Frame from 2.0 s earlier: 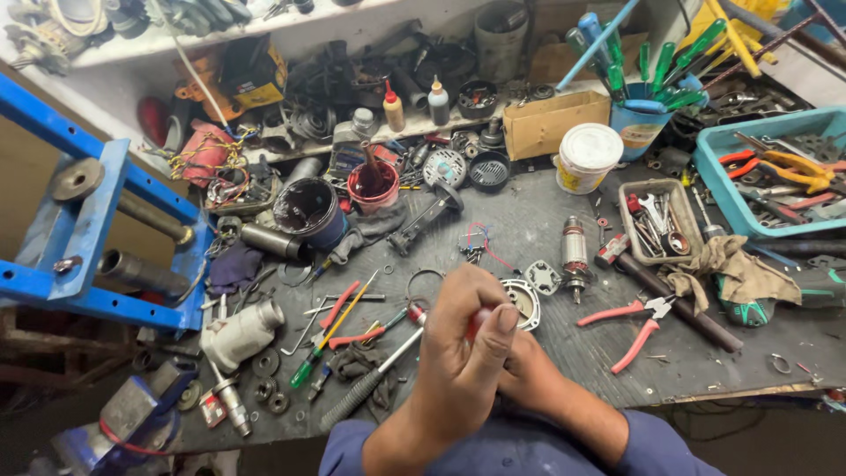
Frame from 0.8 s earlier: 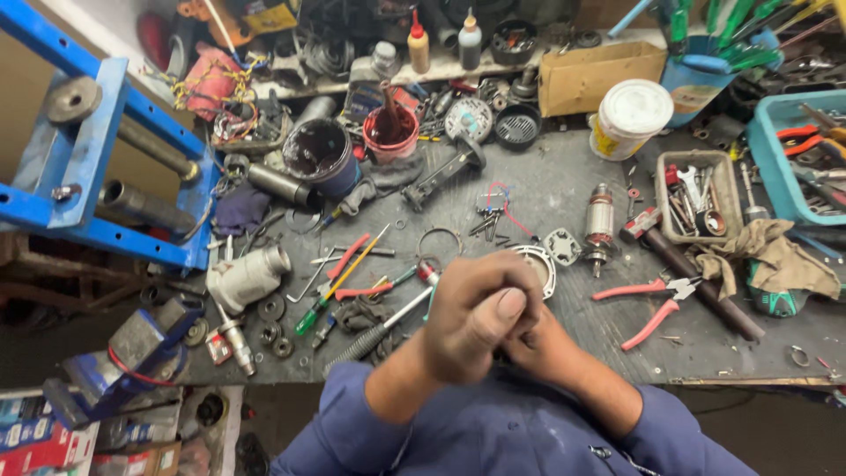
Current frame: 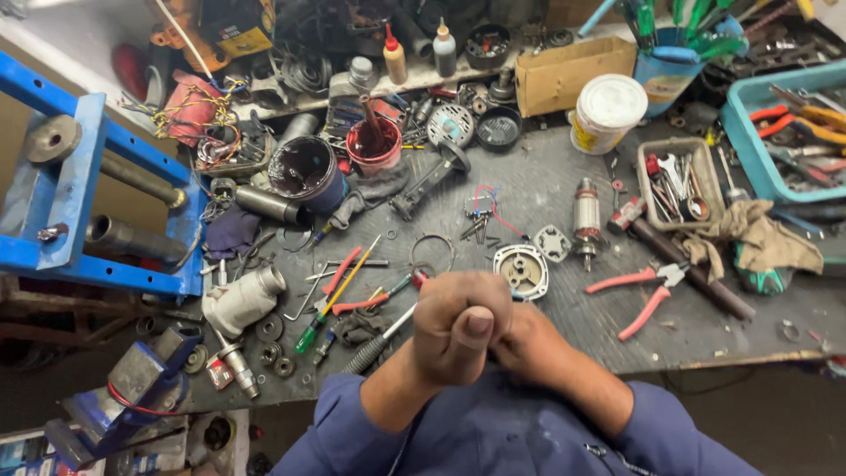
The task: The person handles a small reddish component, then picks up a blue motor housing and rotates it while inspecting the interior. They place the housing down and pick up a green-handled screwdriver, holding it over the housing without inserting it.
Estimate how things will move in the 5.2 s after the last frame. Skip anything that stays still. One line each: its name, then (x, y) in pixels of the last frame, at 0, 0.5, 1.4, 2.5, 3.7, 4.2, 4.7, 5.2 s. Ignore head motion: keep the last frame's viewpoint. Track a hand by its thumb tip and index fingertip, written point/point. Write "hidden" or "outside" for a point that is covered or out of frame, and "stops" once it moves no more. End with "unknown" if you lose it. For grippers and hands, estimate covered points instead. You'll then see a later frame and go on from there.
orange-handled screwdriver: hidden (496, 320) hidden (561, 300) (570, 335) (533, 310) (545, 317) hidden
blue motor housing: hidden (489, 346) (478, 340) (510, 339) (509, 349) (511, 349) (514, 350) (498, 339)
left hand: (485, 309)/(494, 322) (491, 342)/(488, 313) (495, 365)/(479, 280) (526, 325)/(523, 315) (521, 333)/(527, 313) (510, 324)/(501, 318) (523, 336)/(534, 278) (581, 291)/(584, 284)
right hand: (483, 338)/(480, 329) (547, 367)/(507, 271) (466, 323)/(455, 342) (609, 306)/(540, 305) (526, 346)/(574, 309) (527, 346)/(508, 331) (536, 336)/(522, 304) (482, 365)/(495, 302)

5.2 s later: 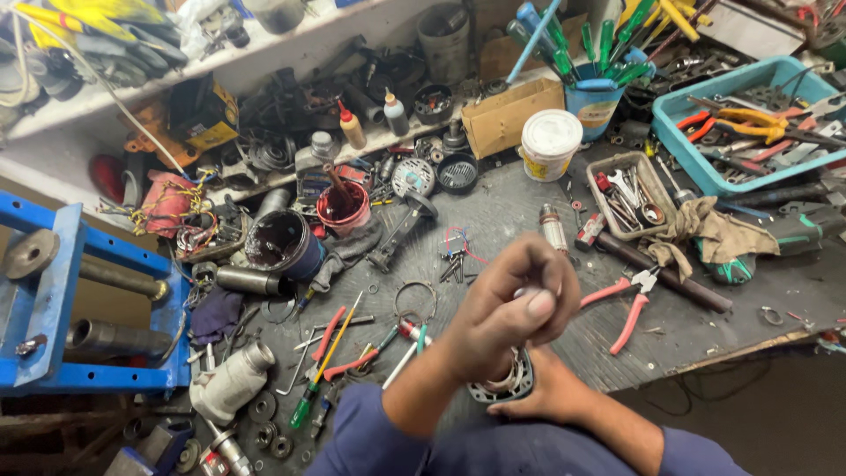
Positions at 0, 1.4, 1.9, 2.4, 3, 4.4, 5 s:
blue motor housing: (502, 376) (480, 356) (475, 351) (490, 383) (469, 348) (469, 349) (479, 356)
left hand: (551, 305)/(559, 299) (554, 305)/(568, 313) (569, 345)/(567, 360) (573, 333)/(548, 352) (557, 312)/(557, 316) (570, 307)/(570, 292) (549, 329)/(574, 321)
right hand: (498, 408)/(498, 339) (505, 377)/(495, 345) (502, 404)/(489, 372) (505, 412)/(490, 378) (507, 376)/(491, 349) (503, 394)/(486, 348) (508, 381)/(489, 342)

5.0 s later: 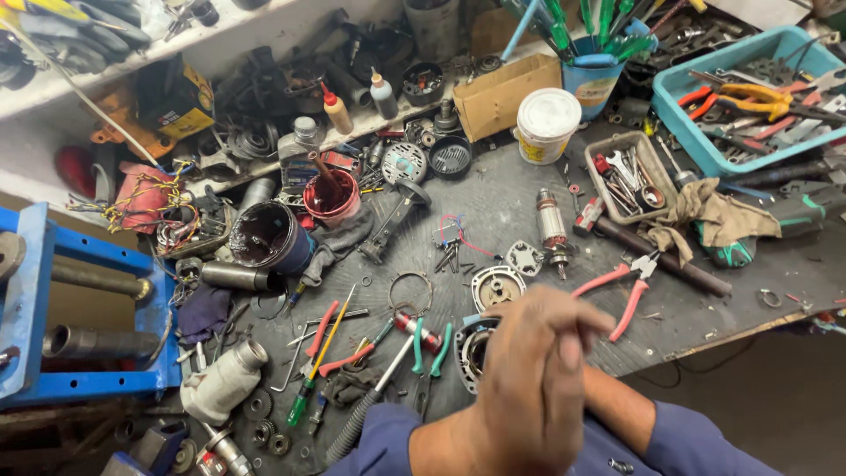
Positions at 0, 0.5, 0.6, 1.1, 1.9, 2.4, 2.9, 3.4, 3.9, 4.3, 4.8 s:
orange-handled screwdriver: hidden hidden hidden hidden (558, 315) (505, 334) (435, 360) (331, 372) (306, 397) (381, 387) (388, 456)
blue motor housing: (478, 354) (471, 345) (472, 354) (470, 351) (478, 336) (521, 361) (508, 361) (494, 362) (501, 359) stops
left hand: (561, 345)/(585, 330) (551, 326)/(577, 322) (551, 346)/(564, 351) (565, 321)/(580, 334) (576, 328)/(589, 314) (545, 378)/(534, 337) (525, 385)/(513, 313) (509, 398)/(497, 309) (519, 397)/(503, 320) stops
right hand: (507, 374)/(487, 333) (501, 397)/(481, 349) (505, 390)/(484, 346) (505, 396)/(483, 351) (505, 412)/(489, 387) (609, 383)/(601, 394) (590, 291)/(575, 326) (700, 359)/(629, 372) (564, 354)/(550, 351) (655, 283)/(624, 329) (656, 333)/(605, 326)

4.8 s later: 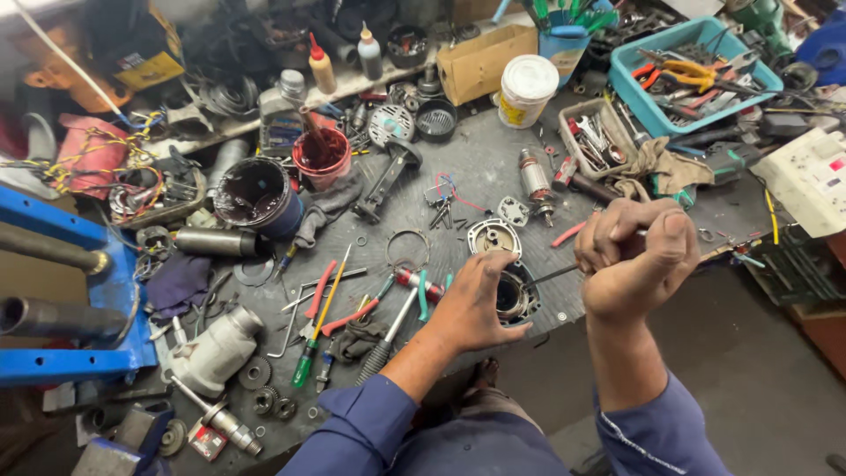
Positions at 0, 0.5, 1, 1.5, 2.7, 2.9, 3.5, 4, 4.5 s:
orange-handled screwdriver: (579, 267) (684, 223) (539, 236) stops
blue motor housing: (512, 294) (498, 293) (495, 294) (498, 330) (504, 308) (503, 310) (505, 308) (516, 301) (505, 309)
left hand: (523, 326)/(513, 253) (504, 339)/(447, 255) (509, 335)/(457, 263) (505, 356)/(474, 298) (493, 354)/(487, 341) (495, 352)/(487, 337) (512, 349)/(499, 313) (514, 340)/(500, 298) (522, 348)/(453, 270)
right hand: (682, 223)/(627, 235) (685, 225)/(659, 230) (549, 271)/(543, 246) (526, 298)/(505, 304) (531, 340)/(510, 299) (543, 337)/(517, 301) (540, 333)/(514, 301) (544, 328)/(513, 297) (537, 336)/(522, 305)

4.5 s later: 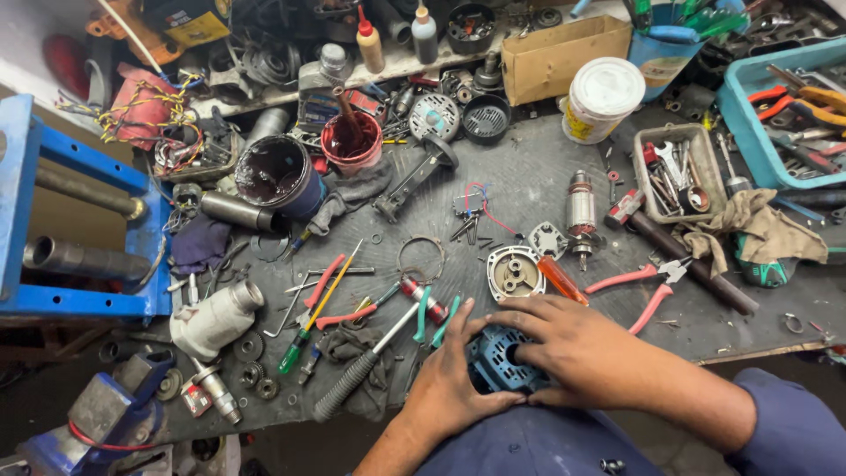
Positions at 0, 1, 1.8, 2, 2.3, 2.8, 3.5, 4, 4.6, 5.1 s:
blue motor housing: (508, 358) (500, 350) (501, 344) (509, 341) (518, 343) (520, 342) (531, 344) (524, 342) (509, 344) (510, 352)
left hand: (518, 405)/(461, 299) (506, 391)/(469, 286) (504, 385)/(485, 276) (511, 385)/(488, 276) (517, 384)/(496, 279) (519, 387)/(498, 278) (512, 376)/(519, 321) (510, 378)/(513, 344) (501, 376)/(497, 341) (503, 381)/(487, 340)
right hand: (534, 402)/(527, 360) (524, 396)/(508, 351) (523, 373)/(518, 338) (529, 387)/(520, 337) (531, 395)/(525, 347) (533, 398)/(527, 340) (529, 390)/(536, 340) (536, 382)/(522, 338) (533, 387)/(516, 350) (524, 393)/(510, 340)

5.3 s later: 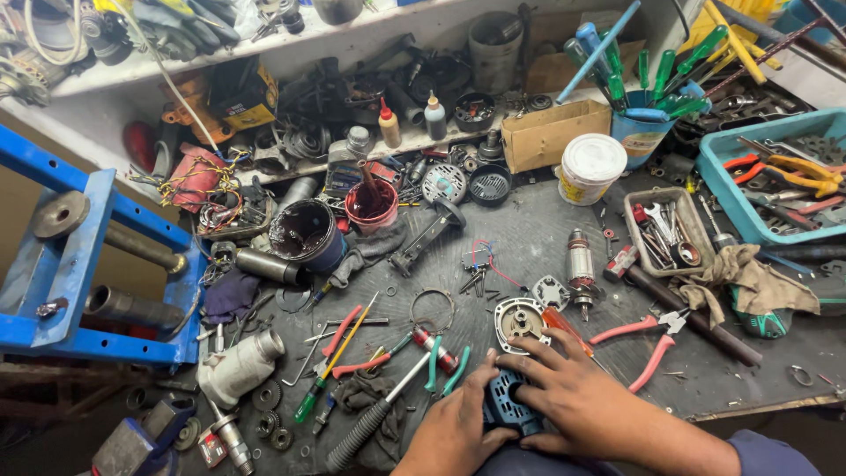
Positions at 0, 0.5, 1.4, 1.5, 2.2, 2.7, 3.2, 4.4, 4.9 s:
right hand: (533, 445)/(518, 395) (526, 446)/(520, 396) (523, 437)/(494, 369) (523, 440)/(495, 367) (527, 444)/(508, 398) (520, 443)/(502, 375) (523, 442)/(515, 370) (513, 443)/(494, 365) (513, 435)/(496, 370)

